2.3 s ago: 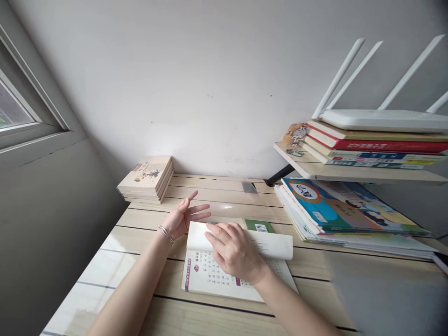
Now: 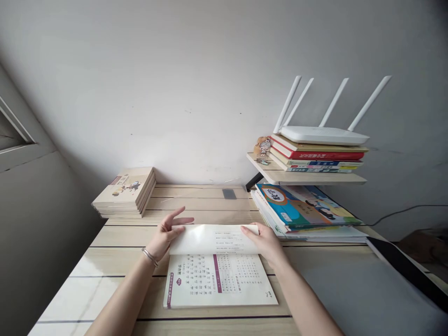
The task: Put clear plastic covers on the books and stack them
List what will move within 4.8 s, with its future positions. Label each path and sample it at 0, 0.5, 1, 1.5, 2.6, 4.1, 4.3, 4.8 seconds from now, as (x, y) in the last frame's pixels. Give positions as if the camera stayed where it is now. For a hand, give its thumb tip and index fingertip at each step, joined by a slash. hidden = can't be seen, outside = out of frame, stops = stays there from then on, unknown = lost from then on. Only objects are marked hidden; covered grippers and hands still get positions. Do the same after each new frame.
left hand: (185, 227)/(184, 209) (186, 228)/(184, 211) (192, 228)/(182, 218) stops
right hand: (243, 228)/(246, 233) (240, 219)/(242, 222) (247, 219)/(250, 219) (247, 219)/(248, 223) (250, 219)/(249, 223) (251, 228)/(246, 222) (250, 224)/(248, 224) (248, 227)/(244, 221)

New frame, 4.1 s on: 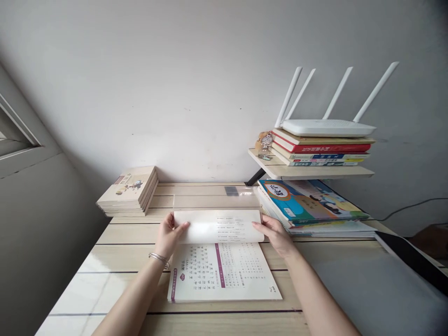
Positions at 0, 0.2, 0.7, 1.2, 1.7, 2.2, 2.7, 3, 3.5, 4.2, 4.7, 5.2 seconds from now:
green and cream paperback book: (221, 256) (221, 255) (221, 254) (222, 253) (222, 253) (221, 251) (222, 249) stops

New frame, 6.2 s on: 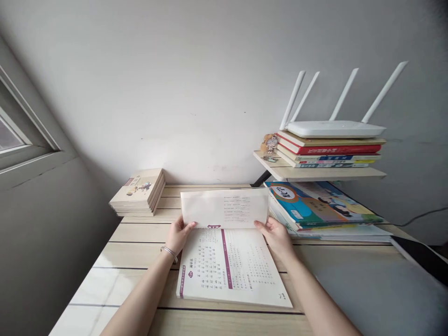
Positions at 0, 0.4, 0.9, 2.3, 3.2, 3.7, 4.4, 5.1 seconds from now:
green and cream paperback book: (229, 246) (229, 247) (229, 246) (229, 248) (230, 249) (231, 261) (228, 263) (232, 263)
clear plastic book cover: (226, 229) (227, 229) (226, 228) (227, 230) (228, 230) (231, 245) (228, 263) (232, 263)
left hand: (196, 222)/(194, 218) (195, 220)/(193, 220) (196, 220)/(195, 221) (197, 220)/(194, 217) (196, 222)/(192, 216) (195, 229)/(190, 229) outside/(211, 301) (244, 324)/(253, 290)
right hand: (255, 221)/(253, 217) (256, 220)/(253, 218) (258, 219)/(253, 216) (257, 221)/(255, 215) (257, 221)/(256, 214) (268, 232)/(267, 227) (298, 315)/(267, 295) (226, 232)/(227, 225)

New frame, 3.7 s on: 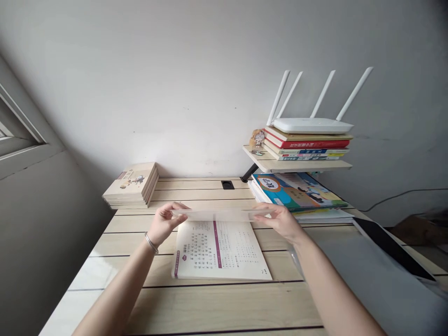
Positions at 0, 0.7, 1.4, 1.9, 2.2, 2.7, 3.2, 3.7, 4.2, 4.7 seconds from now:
green and cream paperback book: (221, 243) (219, 246) (222, 246) (222, 248) (226, 249) (229, 232) (216, 220) (216, 195) (191, 197) (191, 234)
clear plastic book cover: (221, 229) (219, 246) (222, 246) (222, 248) (226, 249) (229, 232) (216, 220) (216, 195) (191, 197) (191, 234)
left hand: (188, 216)/(184, 216) (188, 309)/(203, 277) (231, 295)/(239, 267) (235, 292)/(238, 275) (217, 281)/(224, 272) (200, 232)/(217, 237) (193, 215)/(197, 209) (196, 202)/(194, 196) (188, 191)/(184, 193) (218, 243)/(218, 226)
right hand: (254, 217)/(253, 213) (276, 284)/(251, 270) (217, 220)/(218, 214) (211, 223)/(219, 217) (222, 223)/(220, 220) (241, 205)/(233, 199) (231, 210)/(232, 204) (233, 196)/(232, 189) (217, 190)/(221, 182) (212, 217)/(210, 215)

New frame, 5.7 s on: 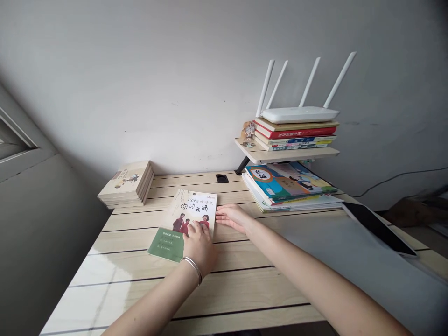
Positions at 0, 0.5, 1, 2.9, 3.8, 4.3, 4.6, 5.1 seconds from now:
left hand: (211, 244)/(205, 224) (207, 237)/(211, 220) (196, 231)/(207, 229) (203, 241)/(214, 242) (204, 241)/(214, 242) (204, 240)/(213, 242) (203, 249)/(212, 244) (202, 249)/(203, 230)
right hand: (217, 213)/(216, 210) (218, 213)/(215, 209) (213, 217)/(216, 215) (211, 241)/(208, 244) (221, 252)/(212, 253) (216, 259)/(206, 255) (220, 220)/(213, 219) (226, 200)/(222, 198)

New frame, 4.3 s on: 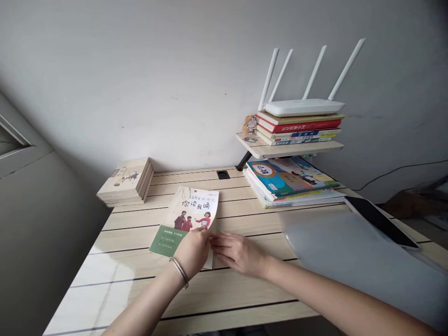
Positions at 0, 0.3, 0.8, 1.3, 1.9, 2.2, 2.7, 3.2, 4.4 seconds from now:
green and cream paperback book: (188, 223) (187, 222) (189, 222) (195, 222) (202, 214) (210, 202) (210, 205) stops
clear plastic book cover: (189, 223) (187, 222) (189, 222) (195, 222) (202, 214) (210, 202) (210, 205) stops
left hand: (206, 237)/(215, 239) (206, 247)/(215, 241) (205, 247)/(205, 228) (182, 202)/(179, 207) (181, 195)/(181, 201) (187, 200)/(183, 195) (191, 213)/(194, 203) (198, 225)/(205, 221) (187, 240)/(189, 228)
right hand: (219, 256)/(208, 253) (222, 216)/(215, 216) (227, 196)/(224, 195) (217, 205)/(220, 199) (218, 199)/(217, 200) (223, 188)/(224, 194) (223, 191)/(224, 190) (225, 202)/(220, 203) (240, 229)/(233, 226)

